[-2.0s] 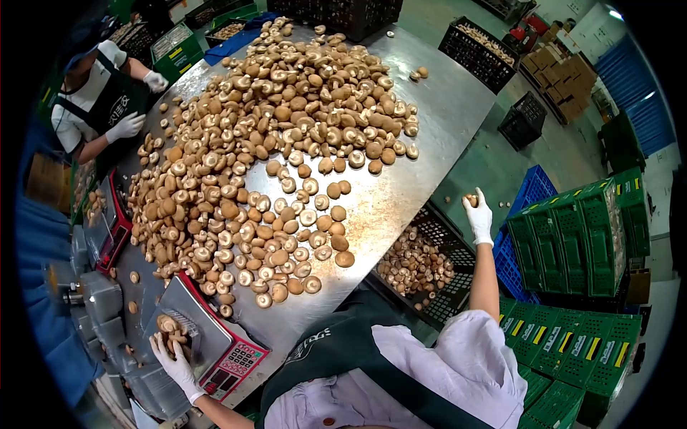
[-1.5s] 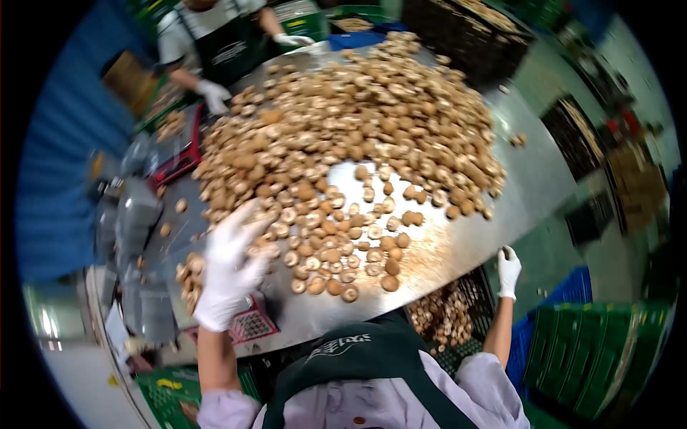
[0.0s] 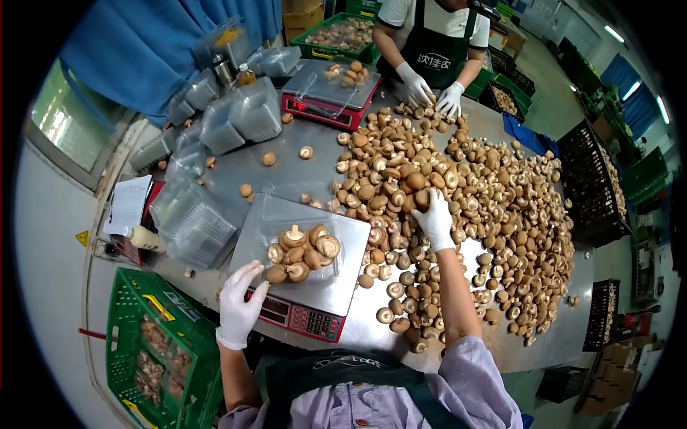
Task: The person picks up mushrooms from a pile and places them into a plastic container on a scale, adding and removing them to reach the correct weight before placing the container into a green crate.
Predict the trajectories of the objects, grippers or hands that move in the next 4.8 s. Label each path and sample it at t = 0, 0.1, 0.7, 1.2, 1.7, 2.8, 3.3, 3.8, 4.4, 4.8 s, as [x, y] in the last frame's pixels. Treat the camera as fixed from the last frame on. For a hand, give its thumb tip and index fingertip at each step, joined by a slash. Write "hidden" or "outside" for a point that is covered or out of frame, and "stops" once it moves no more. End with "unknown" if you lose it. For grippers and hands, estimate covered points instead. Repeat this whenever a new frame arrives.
clear plastic clamshell container: [302, 251] [302, 251] [302, 251] [302, 251] [302, 251] [301, 251] [296, 251] [300, 252] [294, 307] [281, 318]
large brown mushroom: [423, 198] [420, 211] [394, 175] [341, 206] [265, 245] [286, 240] [284, 238] [291, 237] [285, 293] [274, 307]
left hand: [266, 287]/[260, 270] [262, 277]/[259, 261] [255, 259]/[251, 245] [235, 250]/[231, 238] [229, 255]/[225, 242] [274, 285]/[265, 271] [256, 266]/[260, 265] [264, 267]/[264, 265] [258, 288]/[246, 276] [249, 296]/[233, 289]
right hand: [413, 212]/[429, 190] [413, 224]/[425, 202] [390, 177]/[396, 162] [347, 203]/[347, 195] [294, 237]/[289, 211] [347, 265]/[347, 264] [339, 271]/[339, 268] [339, 279]/[340, 274] [333, 279]/[336, 281] [319, 282]/[315, 284]

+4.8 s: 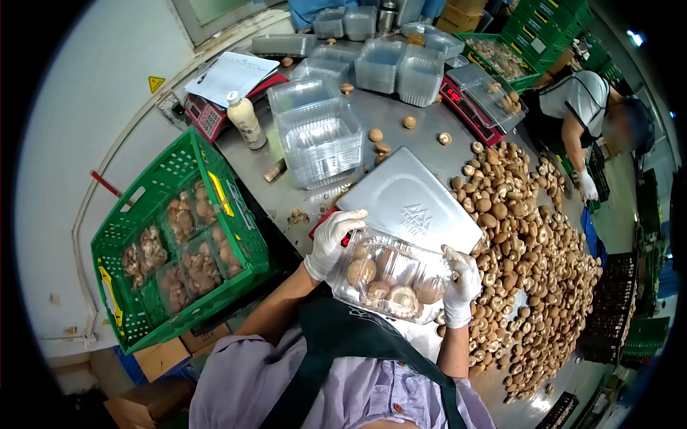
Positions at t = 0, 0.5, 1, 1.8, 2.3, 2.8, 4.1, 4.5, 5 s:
clear plastic clamshell container: [392, 277] [361, 243] [126, 252] [131, 310] hidden hidden hidden hidden hidden
clear plastic clamshell container: hidden [317, 133] [317, 133] [317, 133] [324, 141] [316, 135] [303, 130] [321, 124] [405, 211]
left hand: [365, 239]/[361, 224] [333, 273]/[346, 240] [124, 256]/[120, 242] [240, 173]/[240, 157] [306, 142]/[301, 139] [303, 138]/[299, 141] [293, 126]/[300, 126] [298, 77]/[292, 72] [387, 251]/[405, 242]
right hand: [445, 261]/[451, 261] [381, 280]/[391, 262] [347, 271]/[345, 268] [393, 269]/[388, 267] [418, 311]/[416, 306] [422, 320]/[419, 315] [449, 347]/[447, 340] [466, 352]/[464, 349] [488, 342]/[490, 337]

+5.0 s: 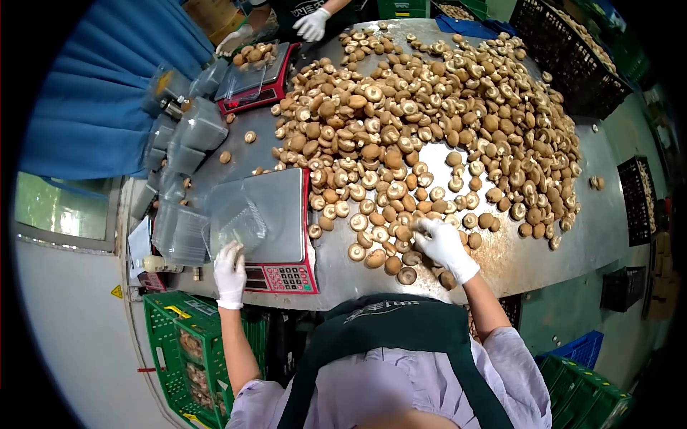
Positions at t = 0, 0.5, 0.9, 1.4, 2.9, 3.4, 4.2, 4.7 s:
bunch of brown mushrooms: [399, 236] [399, 236] [436, 234] [439, 235] [468, 262] [499, 295] [506, 325] [506, 325]
left hand: [239, 261]/[239, 246] [383, 266]/[359, 232] [417, 255]/[403, 213] [386, 240]/[368, 220] [459, 258]/[452, 222] [499, 299]/[516, 274] [417, 296]/[422, 260] [482, 318]/[500, 287]
right hand: [414, 234]/[414, 226] [420, 184]/[415, 175] [511, 188]/[501, 183] [517, 201]/[507, 203] [458, 229]/[457, 216] [515, 281]/[512, 276] [545, 251]/[547, 245] [507, 285]/[506, 278]

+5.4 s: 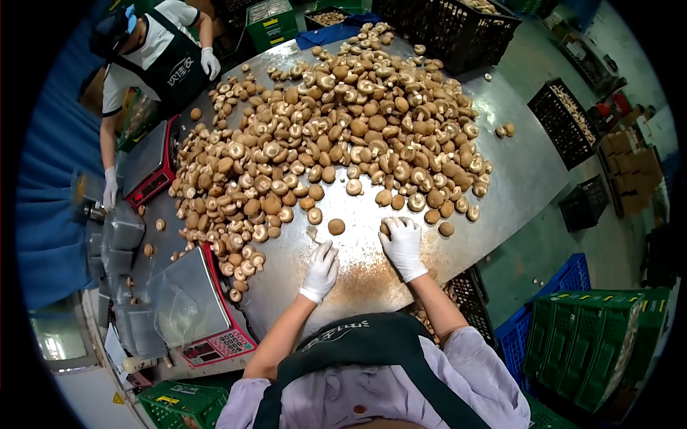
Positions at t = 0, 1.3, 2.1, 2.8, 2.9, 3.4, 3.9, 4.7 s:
heap of brown mushrooms: [440, 180] [444, 175] [403, 168] [319, 196] [319, 204] [319, 204] [341, 216] [334, 232]
left hand: [337, 261]/[337, 250] [339, 261]/[339, 250] [339, 261]/[339, 250] [340, 262]/[337, 253] [341, 262]/[337, 253] [340, 262]/[337, 252] [337, 262]/[335, 253] [326, 256]/[318, 231]
right hand: [383, 233]/[385, 221] [494, 153]/[485, 146] [434, 143]/[426, 133] [312, 171]/[309, 149] [345, 160]/[341, 142] [469, 183]/[474, 175] [395, 160]/[397, 151] [367, 225]/[376, 212]

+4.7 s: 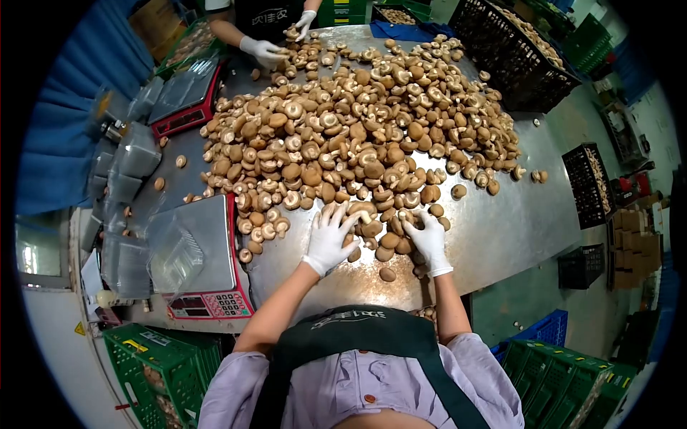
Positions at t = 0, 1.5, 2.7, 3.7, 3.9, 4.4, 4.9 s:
heap of brown mushrooms: [384, 220] [353, 229] stops
handful of brown mushrooms: hidden [326, 274] [323, 282] [327, 280] [314, 280] [320, 281] [156, 265]
left hand: [357, 242]/[357, 214] [311, 261]/[328, 266] [320, 269]/[328, 268] [322, 267]/[332, 266] [302, 260]/[326, 258] [309, 262]/[331, 255] [143, 265]/[144, 246]
right hand: [403, 223]/[413, 214] [331, 253]/[334, 238] [367, 244]/[370, 228] [341, 237]/[339, 227] [351, 239]/[347, 236] [348, 267]/[349, 254] [421, 231]/[421, 224]

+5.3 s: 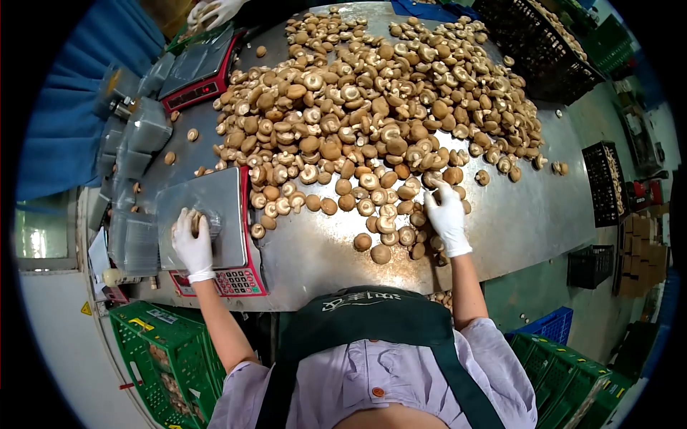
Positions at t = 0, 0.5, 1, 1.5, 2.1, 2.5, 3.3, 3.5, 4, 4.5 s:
handful of brown mushrooms: hidden hidden hidden hidden hidden hidden [353, 249] [362, 244] [355, 217] [332, 214]
left hand: [200, 220]/[192, 212] [369, 216]/[364, 182] [349, 258]/[345, 234] [369, 241]/[365, 226] [341, 216]/[360, 211] [360, 209]/[353, 188] [349, 228]/[365, 226] [373, 239]/[377, 214] [355, 222]/[347, 205] [330, 216]/[328, 204]
right hand: [423, 195]/[432, 183] [372, 230]/[372, 209] [445, 184]/[456, 167] [408, 203]/[415, 191] [381, 213]/[382, 205] [430, 188]/[438, 176] [422, 193]/[416, 203] [409, 203]/[402, 211] [389, 198]/[395, 180] [469, 200]/[465, 195]

